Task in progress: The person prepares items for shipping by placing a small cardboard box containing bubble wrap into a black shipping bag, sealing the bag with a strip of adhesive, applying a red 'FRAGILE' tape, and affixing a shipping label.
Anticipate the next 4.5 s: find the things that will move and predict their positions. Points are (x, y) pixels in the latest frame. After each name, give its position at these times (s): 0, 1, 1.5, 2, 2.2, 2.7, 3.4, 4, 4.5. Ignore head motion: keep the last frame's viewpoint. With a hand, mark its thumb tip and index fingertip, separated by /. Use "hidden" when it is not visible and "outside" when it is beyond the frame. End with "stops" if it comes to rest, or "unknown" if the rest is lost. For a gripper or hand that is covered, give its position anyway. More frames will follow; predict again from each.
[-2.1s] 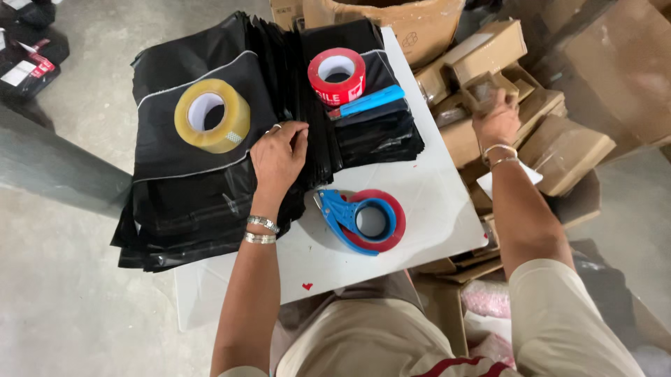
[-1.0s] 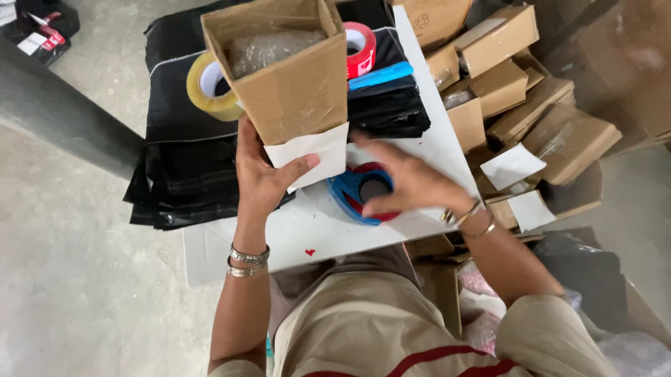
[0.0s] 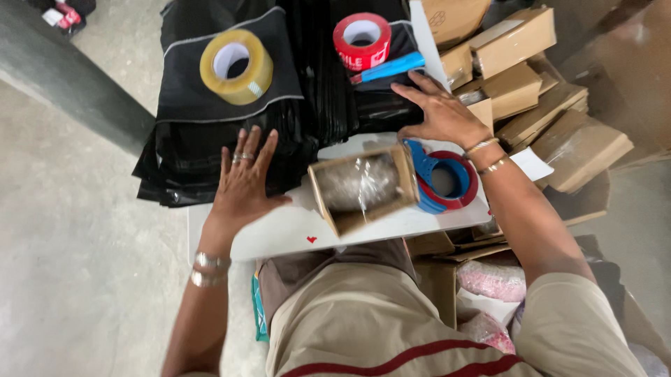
small cardboard box with bubble wrap: (363, 188) (363, 188) (363, 188) (363, 188) (363, 188) (362, 235) (330, 143) (315, 146) (299, 150)
white shipping label: hidden hidden hidden hidden hidden hidden (337, 202) (336, 208) (346, 241)
large stack of black bags: (239, 110) (238, 92) (240, 107) (238, 109) (243, 105) stops
small stack of black bags: (383, 84) (384, 75) (385, 76) (387, 76) (397, 86) stops
left hand: (292, 200)/(272, 131) (262, 142)/(272, 107) (267, 159)/(278, 135) (291, 183)/(277, 137) (297, 220)/(295, 164) (334, 241)/(309, 182) (331, 206)/(283, 157) (335, 170)/(289, 125) (306, 171)/(265, 123)
right hand: (401, 134)/(395, 83) (425, 103)/(411, 79) (426, 104)/(413, 80) (424, 116)/(412, 81) (415, 144)/(405, 100) (389, 237)/(371, 180) (355, 200)/(366, 176) (344, 211)/(339, 201) (382, 239)/(366, 241)

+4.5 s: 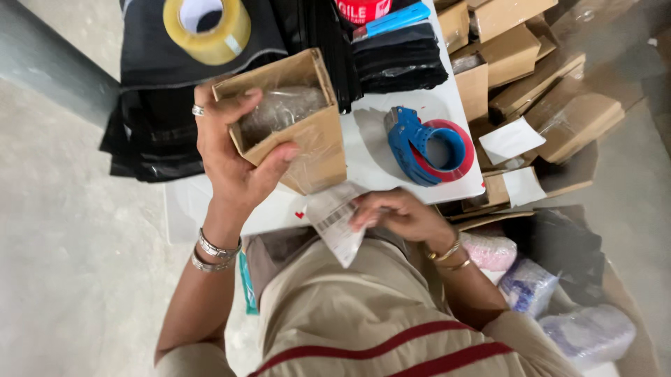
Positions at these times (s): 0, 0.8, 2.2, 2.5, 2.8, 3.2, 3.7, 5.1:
small cardboard box with bubble wrap: (288, 124) (280, 160) (259, 180) (249, 181) (234, 175) (256, 169) stops
white shipping label: (340, 220) (495, 115) (483, 207) (480, 208) (494, 206) (443, 154) (410, 193) (378, 217)
left hand: (297, 146)/(250, 93) (227, 175)/(181, 126) (222, 203)/(186, 155) (203, 204)/(188, 176) (181, 198)/(161, 170) (206, 175)/(167, 156) (378, 284)/(390, 256) (380, 210)/(369, 206)
right hand: (376, 217)/(360, 219) (494, 87)/(506, 95) (463, 185)/(488, 181) (461, 185)/(486, 182) (492, 174)/(504, 192) (483, 161)/(489, 160) (431, 217)/(422, 203) (396, 220)/(404, 214)

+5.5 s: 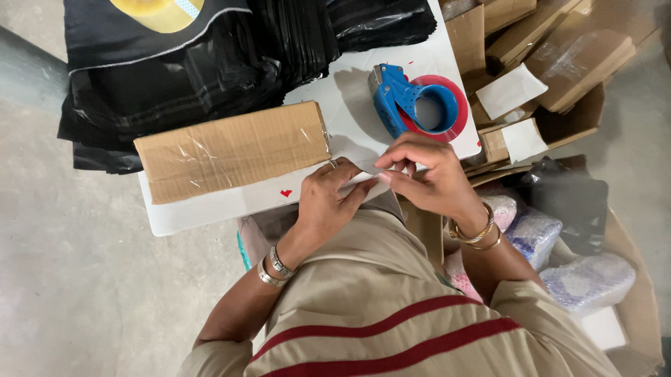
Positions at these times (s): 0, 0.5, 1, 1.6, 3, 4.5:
white shipping label: (367, 185) (374, 179) (374, 169) (377, 179) (376, 187) (370, 196)
left hand: (370, 184)/(358, 178) (365, 186)/(363, 182) (369, 196)/(367, 192) (366, 194)/(369, 192) (363, 182)/(352, 182) (364, 226)/(352, 196)
right hand: (384, 175)/(382, 166) (389, 175)/(390, 173) (403, 156)/(402, 156) (388, 187)/(387, 177) (388, 187)/(380, 163) (397, 190)/(394, 189)

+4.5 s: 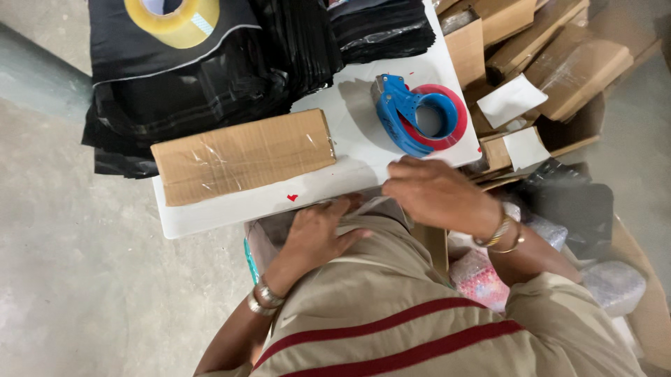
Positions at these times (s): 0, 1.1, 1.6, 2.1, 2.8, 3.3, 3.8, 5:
small cardboard box with bubble wrap: (243, 156) (244, 157) (229, 85) (247, 92) (256, 93) (262, 103) stops
blue utility knife: hidden outside outside (379, 31) (401, 71) (408, 83) stops
left hand: (367, 233)/(354, 204) (312, 189)/(296, 125) (281, 138)/(147, 77) (298, 135)/(151, 104) (322, 137)/(170, 102) (318, 162)/(162, 124) (290, 167)/(175, 136) (230, 154)/(203, 140)
right hand: (398, 197)/(395, 195) (353, 176)/(362, 167) (387, 67)/(390, 70) unknown

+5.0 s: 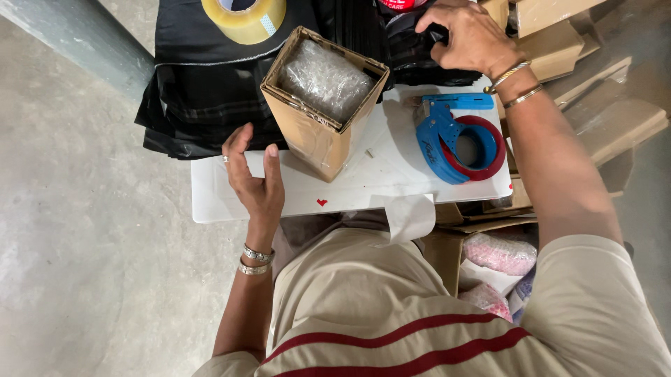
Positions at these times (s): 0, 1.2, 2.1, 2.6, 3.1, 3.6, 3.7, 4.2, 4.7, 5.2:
black shipping bag: (425, 50) (417, 50) (438, 28) (384, 177) (327, 292) (338, 230) (336, 226) (377, 206) (323, 249) (317, 186)
left hand: (274, 145)/(252, 127) (280, 145)/(260, 130) (277, 146)/(263, 130) (399, 309)/(320, 291) (269, 276)/(258, 262) (271, 191)/(295, 179) (265, 192)/(289, 182) (315, 208)/(319, 185) (263, 209)/(258, 215) (265, 105)/(258, 99)
right hand: (439, 47)/(425, 31) (429, 31)/(425, 25) outside (352, 323)/(360, 314) (359, 248)/(347, 234) (372, 201)/(372, 180) (360, 199)/(359, 188) (454, 154)/(440, 131) (375, 222)/(386, 207) (407, 127)/(413, 125)

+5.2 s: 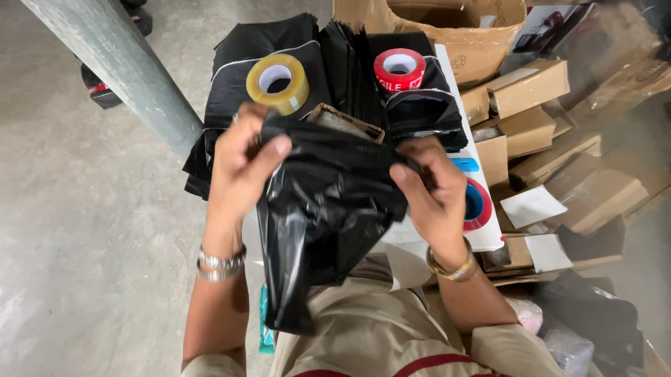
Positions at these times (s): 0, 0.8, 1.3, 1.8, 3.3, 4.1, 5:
black shipping bag: (325, 209) (354, 251) (343, 104) (330, 141) (346, 180) (336, 138) (346, 174)
left hand: (291, 147)/(286, 143) (288, 141)/(302, 124) (286, 189)/(296, 186) (287, 193)/(289, 189) (260, 78)/(262, 60) (303, 234)/(299, 227) (301, 233)/(293, 214)
right hand: (396, 167)/(401, 166) (370, 142)/(361, 121) (378, 174)/(372, 177) (380, 196)/(373, 189) (424, 51)/(431, 53) (391, 211)/(385, 202) (339, 229)/(336, 224)

